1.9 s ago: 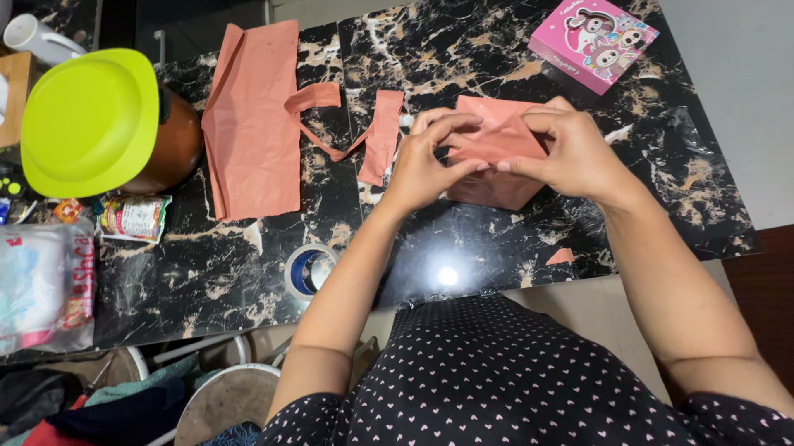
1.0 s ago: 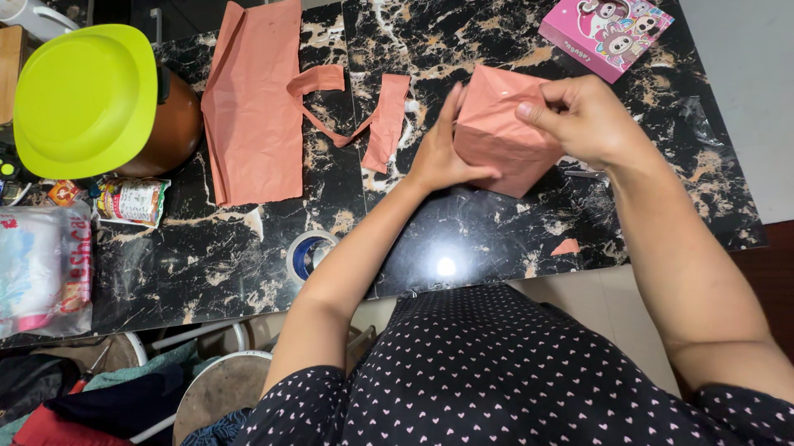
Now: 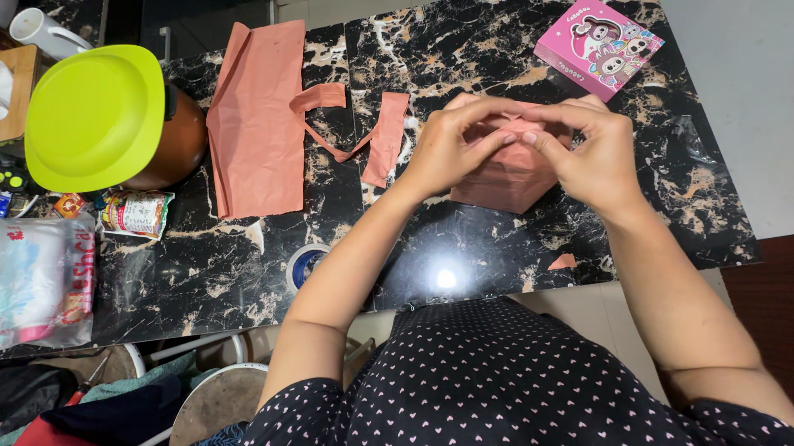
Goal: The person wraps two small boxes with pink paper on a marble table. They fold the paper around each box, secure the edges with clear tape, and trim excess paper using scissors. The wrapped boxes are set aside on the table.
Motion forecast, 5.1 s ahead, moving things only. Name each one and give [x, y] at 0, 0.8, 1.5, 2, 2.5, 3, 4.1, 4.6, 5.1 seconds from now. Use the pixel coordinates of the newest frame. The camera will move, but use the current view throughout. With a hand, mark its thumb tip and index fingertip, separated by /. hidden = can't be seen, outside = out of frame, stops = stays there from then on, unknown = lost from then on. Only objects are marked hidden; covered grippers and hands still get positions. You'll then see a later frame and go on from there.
box wrapped in salmon-pink paper: [506, 161] [509, 154] [511, 155] [510, 155] [512, 151] [513, 148] [523, 196] [520, 193] [517, 191]
left hand: [509, 137]/[516, 109] [512, 137]/[512, 124] [508, 125]/[493, 122] [487, 110]/[493, 98] [526, 206]/[504, 140] [516, 213]/[514, 141] [499, 224]/[514, 170] unknown
right hand: [526, 137]/[527, 111] [531, 140]/[533, 129] [528, 133]/[536, 132] [523, 137]/[545, 126] [528, 145]/[548, 117] [527, 149]/[530, 100] [506, 294]/[504, 311] [498, 287]/[497, 297] [498, 292]/[499, 297]

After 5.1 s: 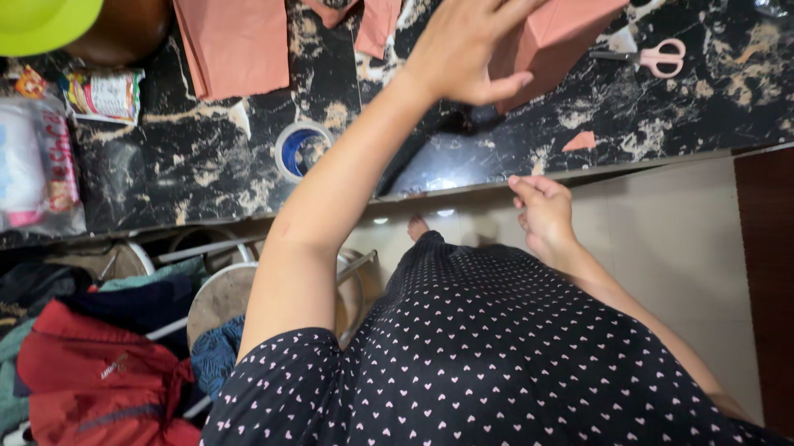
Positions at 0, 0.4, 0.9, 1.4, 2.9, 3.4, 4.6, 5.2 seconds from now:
box wrapped in salmon-pink paper: [555, 40] outside outside outside outside [603, 3] [571, 32] [571, 32]
piece of clear tape: [510, 183] [532, 108] outside outside hidden hidden hidden hidden
piece of clear tape: hidden hidden hidden hidden hidden hidden [430, 193] [441, 172]
left hand: [517, 79]/outside [539, 91]/outside [533, 98]/outside [531, 95]/outside [562, 106]/outside [622, 72]/outside [382, 198]/[380, 188] [404, 166]/[421, 163]
right hand: [513, 180]/[512, 186] [602, 121]/[611, 118] outside outside [632, 22]/outside [605, 64]/outside [453, 194]/[451, 206] [467, 178]/[458, 178]

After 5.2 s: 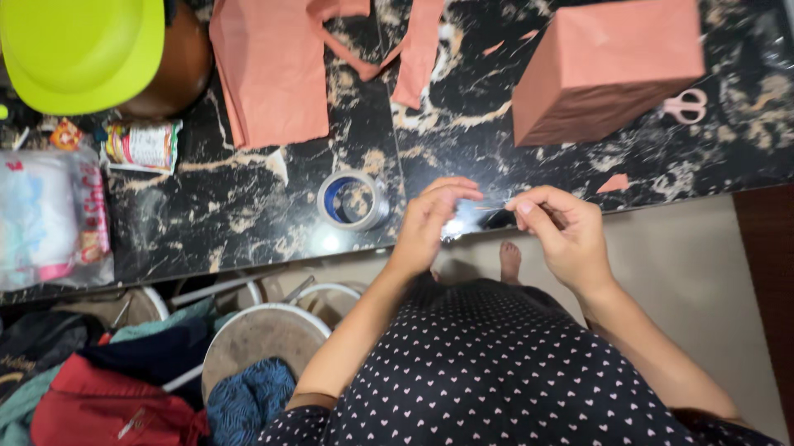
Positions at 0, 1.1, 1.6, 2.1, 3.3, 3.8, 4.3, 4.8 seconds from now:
piece of clear tape: [495, 202] [687, 33] [595, 47] [580, 59] [585, 49] hidden hidden hidden
left hand: [460, 198]/[476, 195] [555, 111]/[512, 65] [583, 121]/[560, 72] [587, 119]/[591, 66] [589, 119]/[589, 73] [560, 72]/[542, 11] [436, 216]/[432, 202] [428, 244]/[434, 231]
right hand: [521, 206]/[511, 207] [687, 33]/[688, 36] [606, 52]/[607, 47] [594, 57]/[601, 47] [590, 60]/outside [612, 28]/outside [488, 224]/[485, 205] [460, 237]/[460, 222]

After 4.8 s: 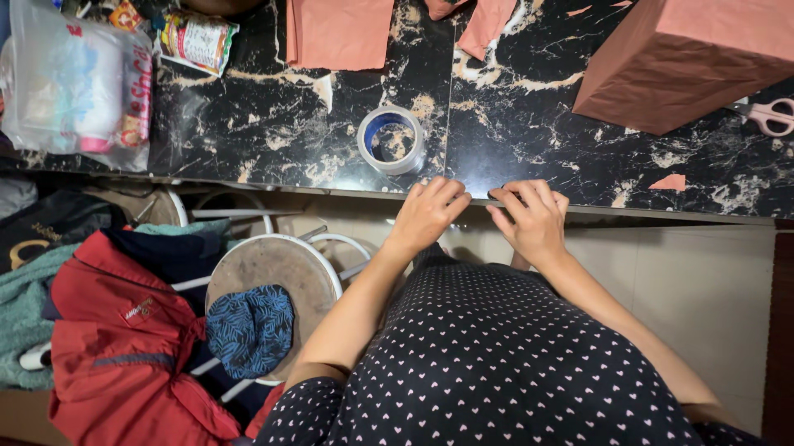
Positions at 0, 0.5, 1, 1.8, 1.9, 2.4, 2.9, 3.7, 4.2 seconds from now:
box wrapped in salmon-pink paper: [680, 59] [680, 59] [680, 59] [709, 24] [704, 25] [696, 31] [698, 25] [699, 27] [697, 32]
piece of clear tape: [480, 201] [499, 177] [565, 207] outside outside [762, 8] [742, 19] [711, 26] [693, 8]
left hand: [457, 209]/[467, 197] [473, 177]/[484, 174] [543, 171]/[537, 174] [751, 117]/[782, 44] [749, 119]/[780, 47] [740, 117]/[753, 56] [739, 120]/[771, 48] [732, 138]/[775, 65] [725, 142]/[752, 71]
right hand: [491, 210]/[495, 194] [538, 148]/[533, 144] [571, 198]/[560, 190] outside outside [780, 19]/[774, 19] [760, 31]/[759, 15] [742, 37]/outside [727, 15]/outside

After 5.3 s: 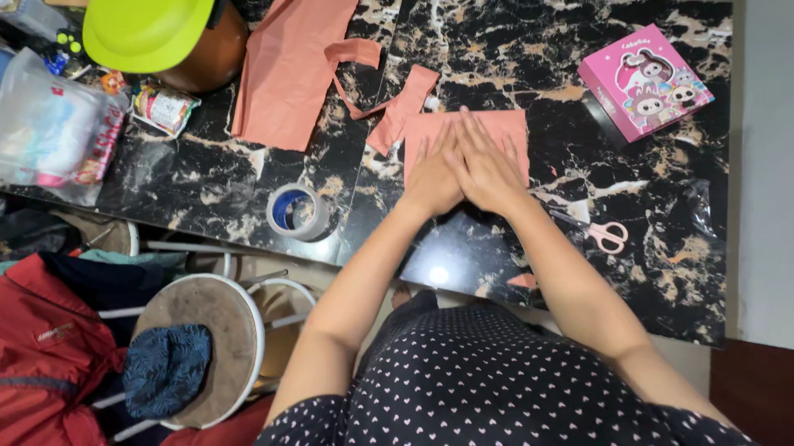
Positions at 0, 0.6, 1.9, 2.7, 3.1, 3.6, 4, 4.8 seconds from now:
box wrapped in salmon-pink paper: [466, 151] [446, 130] outside [508, 2] stops
large salmon-pink paper sheet: [290, 68] [290, 68] [290, 68] [290, 68] [290, 68] [290, 68] [290, 68] [284, 34]
long twisted salmon-pink paper strip: [386, 102] [386, 102] [386, 102] [386, 102] [400, 111] [413, 96] [410, 87] [413, 39]
small triangular pink paper scrap: [522, 281] [522, 281] [522, 281] [522, 281] [522, 281] [497, 260] hidden hidden
left hand: [463, 168]/[459, 128] [401, 90]/[423, 96] [387, 105]/[390, 84] [466, 122]/[466, 121] [387, 110]/[384, 102] [399, 104]/[401, 82] [401, 104]/[401, 88] [332, 69]/[331, 60]
right hand: [457, 155]/[472, 121] [526, 94]/[498, 99] outside [496, 124]/[499, 122] [514, 217]/[515, 221] [505, 269]/[498, 260] [413, 118]/[412, 113] [325, 32]/[329, 35]

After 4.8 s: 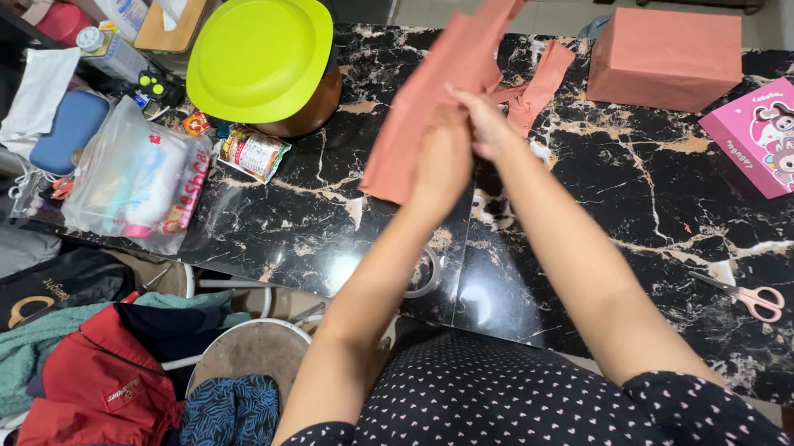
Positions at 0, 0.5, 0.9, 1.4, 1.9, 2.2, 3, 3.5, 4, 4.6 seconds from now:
pink cartoon-printed box: [759, 136] [759, 136] [759, 136] [787, 160] [618, 228] [619, 233] [627, 226] [614, 243] [625, 242] [614, 242]
large salmon-pink paper sheet: [434, 105] [620, 183] [634, 227] [628, 231] [641, 237] stops
left hand: [463, 136]/[461, 125] [542, 188]/[534, 182] [611, 234]/[619, 211] [591, 243]/[587, 197] [548, 256]/[551, 200] [543, 260]/[553, 200] [551, 265]/[551, 197] [552, 267]/[549, 198] [550, 270]/[558, 202] [543, 262]/[561, 208]
right hand: [454, 94]/[453, 95] [640, 208]/[642, 197] [632, 249]/[655, 220] [750, 197]/outside [639, 282]/[625, 187] [634, 285]/[617, 194] [598, 269]/[656, 212] [614, 263]/[662, 257] [631, 225]/[638, 206] [608, 227]/[604, 204]

